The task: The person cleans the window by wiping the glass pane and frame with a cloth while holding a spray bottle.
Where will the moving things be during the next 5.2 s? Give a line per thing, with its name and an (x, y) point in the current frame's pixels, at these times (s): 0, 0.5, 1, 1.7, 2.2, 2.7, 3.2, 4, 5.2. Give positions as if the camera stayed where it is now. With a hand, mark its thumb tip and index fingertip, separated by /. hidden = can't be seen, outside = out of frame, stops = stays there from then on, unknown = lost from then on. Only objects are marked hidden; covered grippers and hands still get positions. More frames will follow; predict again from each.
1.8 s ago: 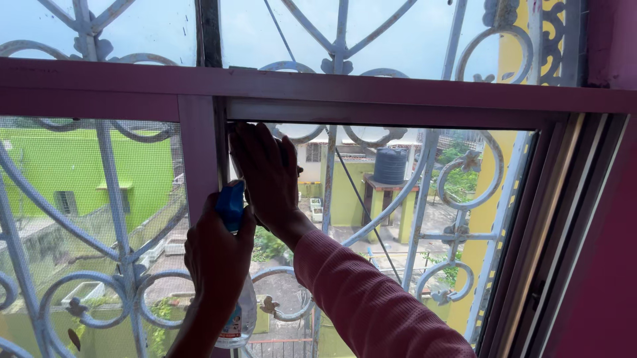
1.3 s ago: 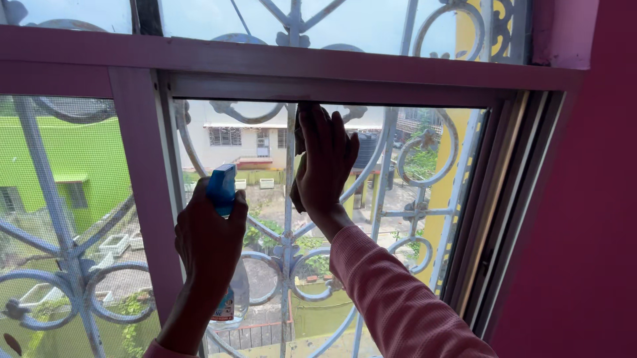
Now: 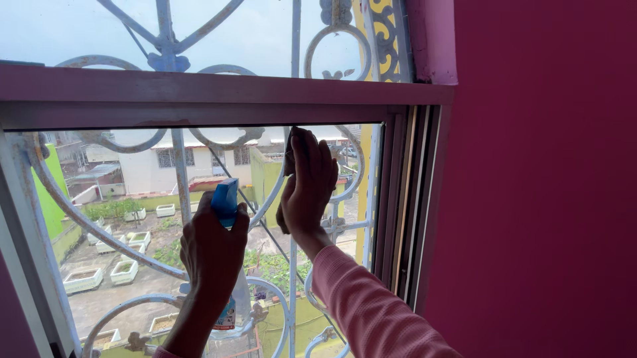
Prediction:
clear spray bottle with blue nozzle: (226, 259) (224, 257) (227, 261) (293, 244) (304, 224) (248, 247) (211, 268) (163, 298) (111, 318)
dark brown cloth: (297, 176) (309, 171) (271, 184) (351, 170) (351, 173) (349, 172) (258, 178) (234, 184) (142, 183)
left hand: (241, 208)/(224, 201) (240, 205)/(224, 200) (243, 210)/(226, 207) (311, 195)/(295, 190) (320, 173)/(304, 174) (257, 196)/(242, 195) (223, 212)/(203, 209) (178, 239)/(159, 233) (129, 251)/(100, 248)
right hand: (295, 169)/(294, 139) (306, 165)/(301, 133) (276, 180)/(260, 153) (350, 166)/(350, 136) (353, 169)/(351, 138) (347, 171)/(351, 140) (257, 177)/(256, 141) (232, 182)/(237, 145) (150, 187)/(120, 144)

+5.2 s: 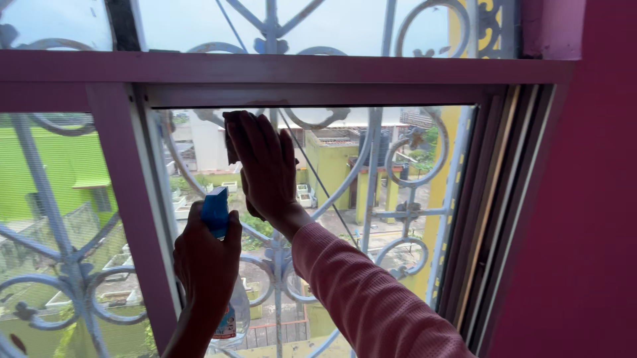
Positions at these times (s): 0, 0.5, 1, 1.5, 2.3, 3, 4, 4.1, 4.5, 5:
clear spray bottle with blue nozzle: (222, 268) (321, 252) (312, 252) (256, 258) (276, 251) (276, 254) (243, 260) (235, 261) (180, 271) (180, 271)
dark brown cloth: (246, 157) (399, 156) (419, 153) (308, 150) (346, 155) (426, 151) (295, 152) (272, 153) (188, 157) (181, 163)
left hand: (235, 214)/(213, 210) (332, 203)/(318, 199) (325, 204)/(309, 200) (271, 209)/(252, 203) (289, 203)/(273, 197) (290, 203)/(273, 200) (260, 206)/(237, 200) (253, 208)/(230, 204) (194, 210)/(170, 205) (193, 213)/(171, 210)
right hand: (251, 161)/(233, 122) (400, 154)/(398, 124) (417, 150)/(436, 120) (302, 150)/(316, 114) (346, 155)/(336, 125) (430, 143)/(433, 114) (287, 151)/(303, 112) (265, 154)/(276, 113) (180, 157)/(173, 116) (182, 167)/(158, 129)

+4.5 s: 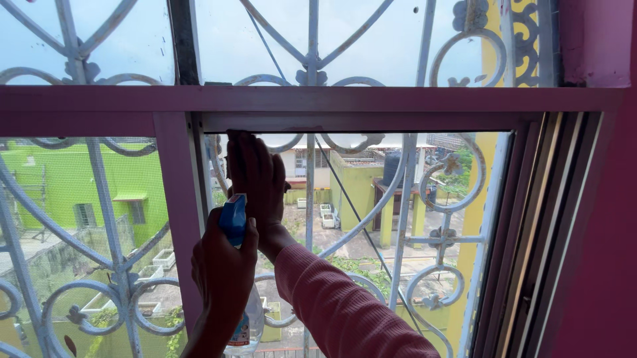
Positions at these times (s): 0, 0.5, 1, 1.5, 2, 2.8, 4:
clear spray bottle with blue nozzle: (237, 275) (237, 275) (307, 267) (346, 271) (323, 271) (226, 287) (377, 269)
dark brown cloth: (247, 175) (241, 180) (387, 181) (476, 184) (400, 182) (245, 197) (442, 176)
left hand: (251, 222)/(231, 216) (250, 225)/(231, 221) (322, 221)/(305, 214) (361, 224)/(343, 216) (337, 225)/(321, 219) (242, 236)/(219, 229) (391, 226)/(376, 220)
right hand: (239, 175)/(238, 140) (241, 184)/(225, 151) (384, 176)/(384, 148) (475, 183)/(488, 153) (393, 182)/(414, 152) (230, 195)/(228, 168) (439, 173)/(446, 144)

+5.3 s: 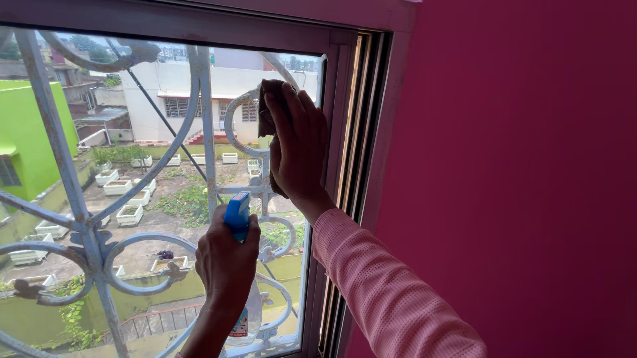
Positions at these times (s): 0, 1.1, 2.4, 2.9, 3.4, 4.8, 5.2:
clear spray bottle with blue nozzle: (238, 270) (189, 271) (182, 247) (231, 250) (252, 257) (88, 283) (4, 296)
dark brown cloth: (280, 131) (261, 175) (234, 99) (285, 121) (289, 158) (136, 188) (52, 193)
left hand: (253, 218)/(239, 211) (204, 219)/(185, 212) (201, 195)/(184, 189) (247, 204)/(233, 198) (267, 213)/(250, 209) (108, 228)/(87, 221) (33, 233)/(5, 225)
right hand: (281, 131)/(271, 95) (252, 176)/(259, 143) (238, 104)/(221, 62) (288, 128)/(281, 90) (292, 162)/(284, 131) (134, 200)/(123, 156) (48, 206)/(28, 158)

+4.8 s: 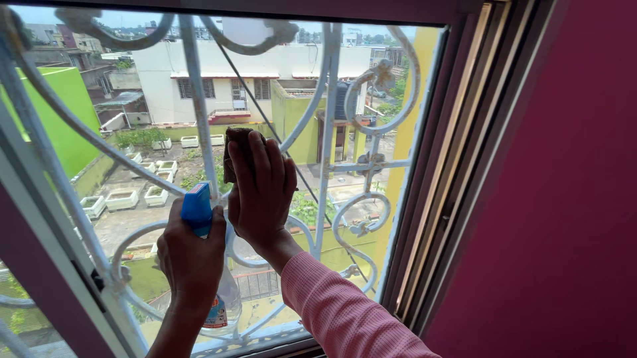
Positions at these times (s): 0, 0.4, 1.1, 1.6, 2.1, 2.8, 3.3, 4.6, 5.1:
clear spray bottle with blue nozzle: (209, 261) (145, 273) (145, 275) (191, 254) (214, 235) (223, 240) (166, 276) (71, 305) (45, 309)
dark brown cloth: (246, 172) (177, 179) (162, 184) (240, 136) (253, 138) (281, 152) (271, 155) (123, 194) (88, 199)
left hand: (219, 210)/(199, 204) (161, 217)/(134, 210) (159, 219)/(133, 213) (201, 204)/(181, 198) (221, 188)/(198, 182) (232, 190)/(212, 186) (175, 215)/(148, 214) (84, 233)/(47, 227) (58, 240)/(26, 235)
right hand: (242, 184)/(236, 143) (171, 192)/(161, 147) (169, 191)/(143, 154) (242, 138)/(223, 101) (256, 142)/(239, 107) (284, 151)/(264, 125) (274, 154)/(253, 125) (118, 192)/(73, 175) (82, 192)/(35, 176)

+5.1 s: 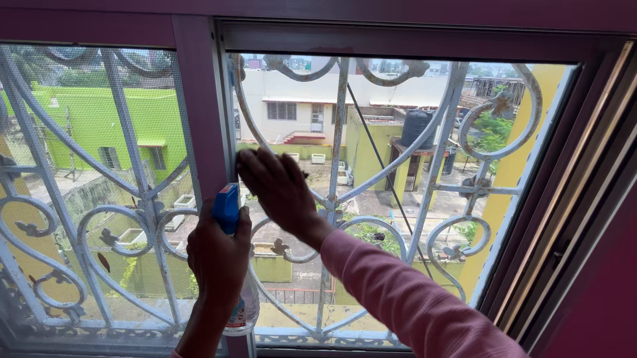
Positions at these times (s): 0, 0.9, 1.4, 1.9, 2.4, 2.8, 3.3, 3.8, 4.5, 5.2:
clear spray bottle with blue nozzle: (232, 260) (258, 257) (272, 252) (335, 229) (390, 214) (411, 216) (433, 212) (408, 222) (406, 218) (373, 229)
dark brown cloth: (263, 183) (291, 129) (340, 130) (423, 120) (430, 142) (477, 133) (507, 127) (487, 114) (468, 137) (434, 123)
left hand: (246, 210)/(225, 203) (274, 208)/(254, 197) (287, 202)/(267, 197) (351, 182)/(332, 176) (407, 167)/(387, 158) (430, 171)/(409, 162) (453, 168)/(433, 161) (423, 177)/(404, 172) (424, 174)/(404, 164) (390, 183)/(367, 174)
right hand: (258, 177)/(238, 161) (281, 131)/(266, 100) (337, 131)/(334, 94) (415, 119)/(415, 85) (427, 142)/(421, 118) (474, 132)/(494, 100) (495, 129)/(525, 93) (472, 116)/(513, 80) (460, 143)/(462, 115) (410, 128)/(443, 97)

